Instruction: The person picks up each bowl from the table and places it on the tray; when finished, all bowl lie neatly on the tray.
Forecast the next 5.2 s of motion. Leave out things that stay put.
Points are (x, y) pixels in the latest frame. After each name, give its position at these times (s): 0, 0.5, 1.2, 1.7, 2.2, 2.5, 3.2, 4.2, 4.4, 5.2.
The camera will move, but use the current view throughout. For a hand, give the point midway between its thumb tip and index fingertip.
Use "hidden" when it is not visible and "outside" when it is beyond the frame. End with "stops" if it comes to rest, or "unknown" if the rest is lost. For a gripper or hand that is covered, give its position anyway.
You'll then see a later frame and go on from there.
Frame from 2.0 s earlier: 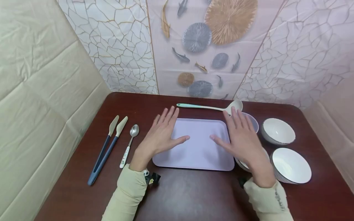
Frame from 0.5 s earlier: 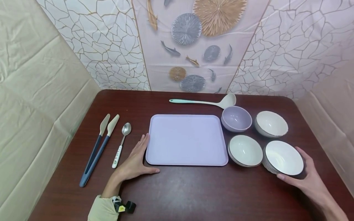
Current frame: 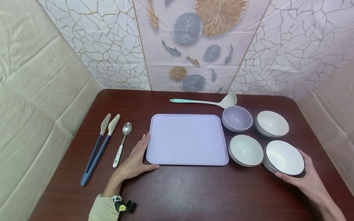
deep white bowl with dark rim: (284, 158) (293, 168) (174, 134) (162, 120) (164, 121) stops
right hand: (289, 159) (298, 169) (183, 135) (170, 120) (171, 121) (176, 122) (281, 145) (279, 124) stops

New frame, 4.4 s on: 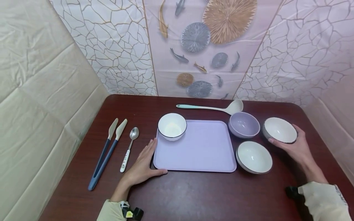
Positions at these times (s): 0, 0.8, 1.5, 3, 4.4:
white bowl with scalloped rim: (280, 131) (280, 132) (294, 138) (206, 128) (207, 127)
right hand: (285, 131) (285, 130) (298, 138) (211, 128) (215, 128)

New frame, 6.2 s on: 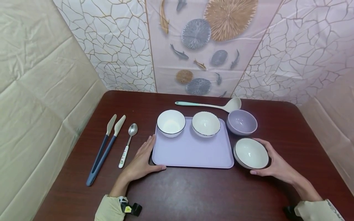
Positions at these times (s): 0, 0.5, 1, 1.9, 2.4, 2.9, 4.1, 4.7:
pale green bowl with brown rim: (251, 153) (252, 152) (218, 154) (174, 150) stops
right hand: (255, 154) (256, 152) (224, 154) (180, 150) (179, 149) (185, 148) (249, 124) (246, 123)

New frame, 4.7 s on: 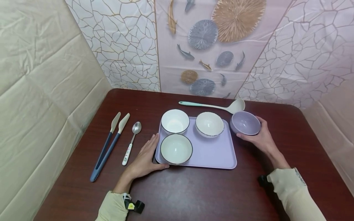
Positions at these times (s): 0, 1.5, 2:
purple bowl: (246, 124) (222, 151) (217, 152)
right hand: (250, 125) (227, 152) (223, 153)

